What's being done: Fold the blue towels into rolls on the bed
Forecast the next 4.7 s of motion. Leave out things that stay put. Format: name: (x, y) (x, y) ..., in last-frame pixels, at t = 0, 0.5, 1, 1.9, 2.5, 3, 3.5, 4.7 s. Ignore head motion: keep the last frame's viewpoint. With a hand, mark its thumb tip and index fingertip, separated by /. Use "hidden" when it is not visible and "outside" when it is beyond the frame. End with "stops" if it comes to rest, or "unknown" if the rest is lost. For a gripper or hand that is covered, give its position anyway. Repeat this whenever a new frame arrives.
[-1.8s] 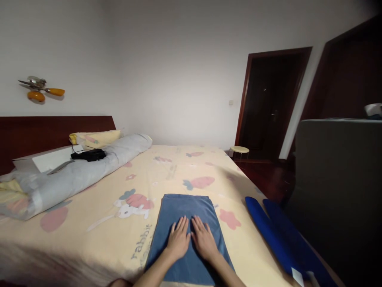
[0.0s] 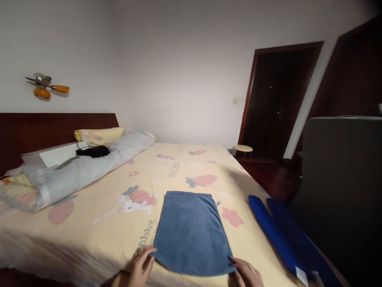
gray-blue towel: (191, 232) (191, 223) (191, 221) (191, 222) (190, 224) (189, 232) (189, 231) (189, 227)
left hand: (153, 255)/(156, 252) (155, 235)/(157, 232) (154, 235)/(159, 228) (164, 250)/(171, 233) (151, 248)/(163, 243) (154, 243)/(157, 237) (161, 244)/(167, 231) (153, 243)/(161, 234)

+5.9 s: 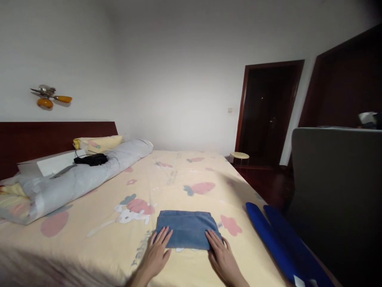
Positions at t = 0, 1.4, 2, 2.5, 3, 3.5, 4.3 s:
gray-blue towel: (187, 229) (185, 238) (186, 238) (186, 238) (184, 229) (185, 220) (184, 219)
left hand: (166, 250)/(173, 231) (182, 253)/(186, 232) (165, 253)/(174, 233) (163, 254)/(173, 232) (154, 236)/(158, 224) (160, 221)/(167, 212) (161, 230)/(166, 214)
right hand: (212, 251)/(205, 233) (192, 251)/(186, 232) (213, 251)/(205, 231) (215, 252)/(206, 232) (215, 231)/(210, 223) (206, 218)/(203, 208) (207, 223)/(202, 215)

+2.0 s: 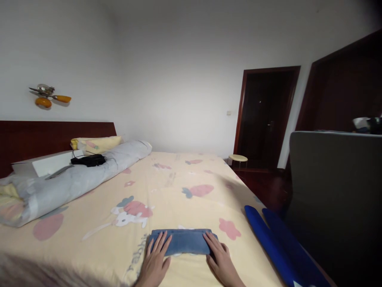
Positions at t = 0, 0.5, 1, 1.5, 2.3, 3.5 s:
gray-blue towel: (184, 242) (184, 241) (182, 232) (183, 223) (182, 222) (238, 189)
left hand: (162, 257)/(171, 236) (160, 258)/(171, 235) (152, 239)/(156, 227) (158, 224)/(165, 214) (159, 233)/(164, 216) outside/(202, 259)
right hand: (211, 255)/(203, 234) (213, 256)/(205, 235) (213, 234)/(208, 226) (204, 221)/(201, 210) (206, 226)/(200, 218) (252, 170)/(247, 164)

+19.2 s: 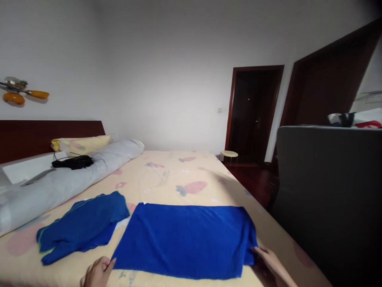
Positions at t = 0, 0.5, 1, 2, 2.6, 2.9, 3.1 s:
left hand: (112, 257)/(108, 269) (113, 257)/(103, 265) (121, 254)/(122, 246) (125, 254)/(127, 251) (184, 229)/(184, 218) (148, 219)/(147, 211) (140, 219)/(140, 211)

